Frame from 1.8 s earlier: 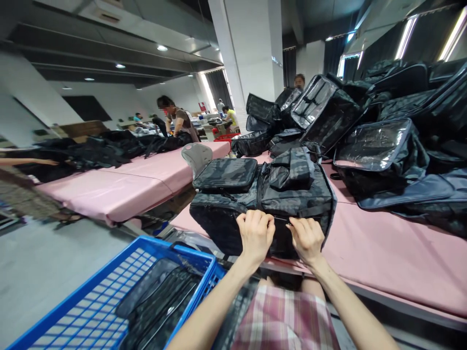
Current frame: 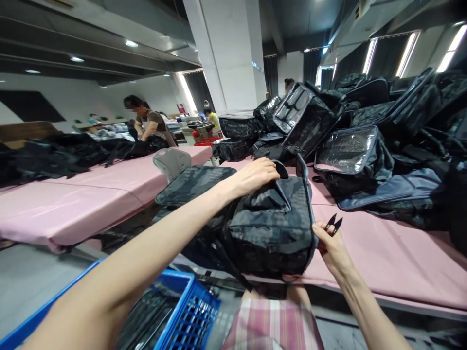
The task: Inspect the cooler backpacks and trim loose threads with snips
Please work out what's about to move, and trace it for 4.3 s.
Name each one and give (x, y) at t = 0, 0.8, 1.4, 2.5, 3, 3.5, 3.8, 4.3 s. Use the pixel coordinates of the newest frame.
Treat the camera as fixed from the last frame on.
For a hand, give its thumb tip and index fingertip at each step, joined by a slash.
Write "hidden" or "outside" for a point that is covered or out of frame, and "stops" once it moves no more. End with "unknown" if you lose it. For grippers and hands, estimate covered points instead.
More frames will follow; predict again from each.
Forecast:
black camouflage cooler backpack with gray lining: (244, 219) (241, 215) (237, 217) (238, 227) (231, 233) (232, 229) (235, 228) (237, 223)
small black thread snips: (333, 226) (328, 226) (323, 210) (320, 213) (321, 240) (336, 227) (325, 238) (331, 232)
left hand: (278, 179)/(284, 181) (282, 207)/(283, 216) (286, 207)/(288, 213) (276, 222)/(267, 210) (274, 244)/(267, 253) (271, 237)/(267, 244) (281, 235)/(275, 238) (319, 246)/(311, 248)
right hand: (312, 225)/(315, 233) (311, 226)/(314, 230) (309, 214)/(311, 206) (302, 212)/(312, 223) (315, 242)/(317, 232) (320, 229)/(320, 226) (308, 237)/(316, 248) (317, 240)/(322, 249)

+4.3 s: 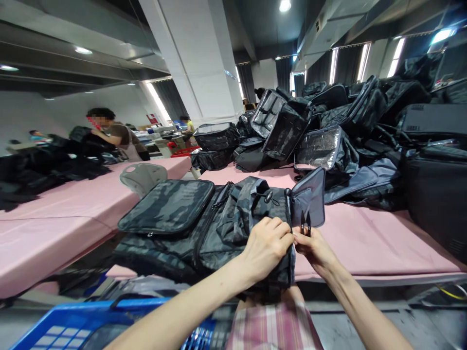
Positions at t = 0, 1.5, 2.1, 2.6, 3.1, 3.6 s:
black camouflage cooler backpack with gray lining: (215, 231) (215, 251) (214, 250) (217, 249) (279, 199) (237, 220)
small black thread snips: (305, 225) (282, 202) (284, 202) (271, 166) (257, 129) (244, 226)
left hand: (295, 240)/(289, 243) (254, 197)/(261, 198) (258, 196)/(261, 197) (255, 190)/(264, 189) (219, 179)/(220, 178) (206, 216)/(215, 248)
right hand: (292, 235)/(300, 242) (278, 203)/(280, 199) (279, 203)/(280, 200) (296, 204)/(296, 199) (248, 133)/(255, 135) (240, 225)/(234, 223)

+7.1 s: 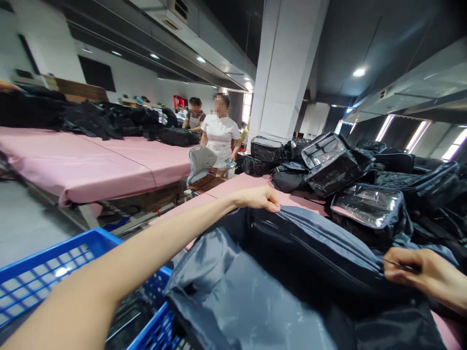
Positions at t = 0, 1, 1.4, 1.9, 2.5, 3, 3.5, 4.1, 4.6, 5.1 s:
black camouflage cooler backpack with gray lining: (288, 287) (296, 288) (299, 289) (301, 290) (299, 290) (299, 290) (298, 290) (297, 285) (299, 282) (302, 283)
small black thread snips: (398, 264) (342, 234) (348, 222) (333, 219) (330, 220) (344, 219) (344, 226) (328, 217) (315, 211) (319, 218)
left hand: (277, 213)/(274, 216) (290, 204)/(284, 207) (310, 213)/(305, 217) (311, 212)/(304, 214) (309, 213)/(304, 218) (322, 233)/(319, 222) (330, 233)/(329, 233) (301, 209)/(304, 209) (300, 204)/(303, 207) (293, 204)/(300, 208)
right hand: (381, 272)/(395, 281) (335, 232)/(334, 232) (338, 226)/(337, 225) (345, 222)/(341, 222) (336, 221)/(334, 219) (352, 222)/(350, 220) (355, 228)/(353, 232) (335, 219)/(334, 216) (323, 213)/(322, 213) (325, 217)/(322, 216)

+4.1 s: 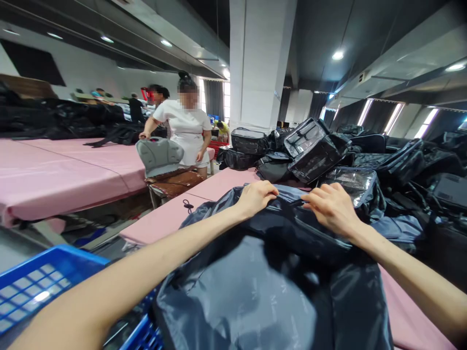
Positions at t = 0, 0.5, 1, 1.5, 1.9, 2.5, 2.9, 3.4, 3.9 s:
black camouflage cooler backpack with gray lining: (270, 272) (272, 270) (275, 270) (281, 271) (279, 271) (272, 266) (270, 266) (272, 269) (279, 270)
small black thread snips: (299, 202) (287, 197) (292, 204) (295, 201) (297, 204) (279, 198) (278, 197) (280, 195) (286, 188)
left hand: (275, 197)/(278, 197) (274, 192)/(278, 195) (267, 193)/(275, 196) (283, 203)/(284, 203) (280, 207)/(280, 208) (269, 208)/(269, 208) (268, 208)/(268, 208) (268, 185)/(271, 193) (269, 190)/(271, 191)
right hand: (306, 203)/(305, 201) (294, 199)/(294, 199) (297, 203)/(295, 202) (300, 200)/(298, 201) (302, 206)/(302, 203) (290, 199)/(287, 200) (290, 199)/(287, 200) (291, 196)/(290, 197) (289, 191)/(288, 190)

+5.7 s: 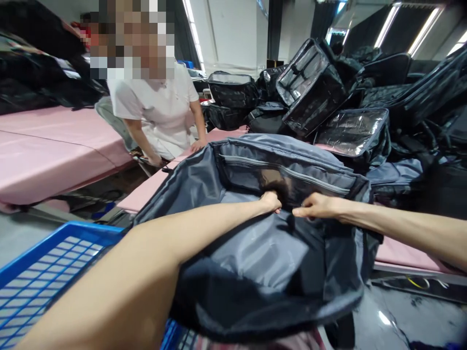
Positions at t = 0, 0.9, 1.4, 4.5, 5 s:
black camouflage cooler backpack with gray lining: (263, 238) (251, 238) (250, 237) (242, 248) (261, 264)
small black thread snips: (292, 211) (294, 212) (297, 212) (326, 226) hidden
right hand: (293, 213)/(306, 220) (293, 207)/(295, 216) (293, 210)/(297, 219) (316, 222)/(328, 234) (324, 234)/(321, 234)

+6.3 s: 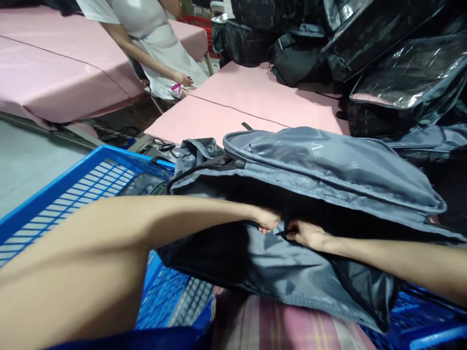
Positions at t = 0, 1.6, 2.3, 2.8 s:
black camouflage cooler backpack with gray lining: (303, 228) (305, 252) (312, 231) (311, 215)
small black thread snips: (287, 232) (303, 224) (323, 154) (367, 141)
right hand: (289, 236)/(287, 231) (310, 241)/(301, 228) (313, 177)/(303, 157) (358, 145)/(344, 139)

